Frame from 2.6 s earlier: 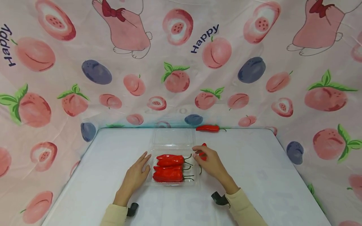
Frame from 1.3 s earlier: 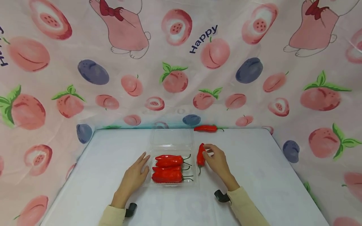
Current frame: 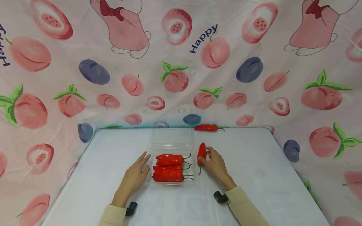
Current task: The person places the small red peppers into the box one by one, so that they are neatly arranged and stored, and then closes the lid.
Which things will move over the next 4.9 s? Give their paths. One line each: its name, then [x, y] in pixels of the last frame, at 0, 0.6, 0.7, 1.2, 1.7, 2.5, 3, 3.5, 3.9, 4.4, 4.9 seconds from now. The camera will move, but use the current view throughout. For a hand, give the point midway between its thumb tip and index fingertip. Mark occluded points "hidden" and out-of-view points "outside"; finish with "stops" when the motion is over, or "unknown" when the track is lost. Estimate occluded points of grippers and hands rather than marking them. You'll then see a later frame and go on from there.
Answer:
plump red pepper: [202, 154] [202, 152] [201, 152] [202, 152] [202, 152] [205, 145] [204, 143] [200, 143] [196, 144] [192, 148] [187, 151]
right hand: [204, 153] [205, 154] [205, 154] [205, 154] [206, 153] [210, 148] [209, 146] [206, 146] [203, 148] [198, 150] [194, 154]

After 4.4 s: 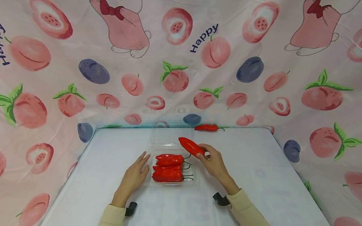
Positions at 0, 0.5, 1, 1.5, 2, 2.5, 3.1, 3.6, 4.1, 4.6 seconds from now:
plump red pepper: [192, 148] [187, 151] [180, 157] [175, 162] [172, 164] [171, 164] stops
right hand: [198, 150] [194, 154] [187, 159] [184, 163] [182, 165] [182, 166] [182, 166] [180, 167] [181, 164] [186, 159]

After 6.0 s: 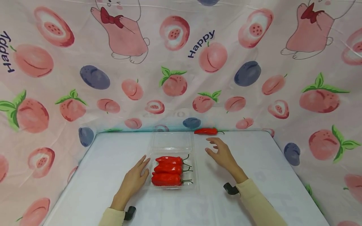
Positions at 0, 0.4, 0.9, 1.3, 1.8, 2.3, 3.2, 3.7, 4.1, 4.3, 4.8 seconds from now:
right hand: [206, 144] [208, 141] [210, 138] [210, 136] [209, 134] [210, 132] [207, 129] [207, 131] [208, 134] stops

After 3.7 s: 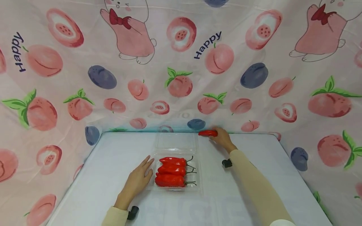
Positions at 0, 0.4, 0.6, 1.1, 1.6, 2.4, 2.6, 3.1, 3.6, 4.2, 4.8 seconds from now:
slender red pepper: [209, 133] [208, 135] [208, 135] [209, 136] [210, 137] [212, 139] [212, 140] [212, 140] [213, 142] [211, 144] [208, 147]
right hand: [212, 133] [212, 135] [212, 136] [212, 138] [213, 138] [215, 140] [216, 141] [216, 141] [215, 143] [214, 144] [210, 149]

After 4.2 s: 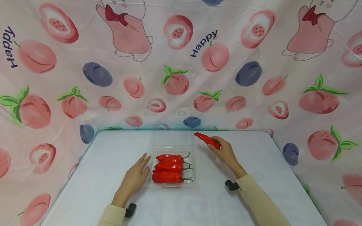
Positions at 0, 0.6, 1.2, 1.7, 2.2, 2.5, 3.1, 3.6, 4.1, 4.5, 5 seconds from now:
slender red pepper: [208, 141] [204, 144] [199, 147] [193, 148] [186, 149] [183, 150] [178, 151] [175, 152] [173, 154] [172, 155] [168, 155]
right hand: [210, 142] [206, 146] [202, 149] [196, 150] [189, 151] [187, 152] [181, 152] stops

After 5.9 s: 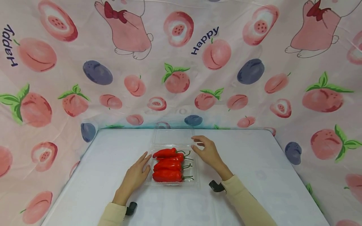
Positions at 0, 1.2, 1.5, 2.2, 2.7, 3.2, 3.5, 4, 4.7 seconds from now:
clear plastic box lid: [174, 137] [174, 137] [174, 137] [174, 137] [174, 136] [174, 135] [174, 133] [174, 131] [174, 128]
right hand: [192, 142] [196, 135] [197, 136] [195, 138] [195, 137] [196, 137] [196, 136] stops

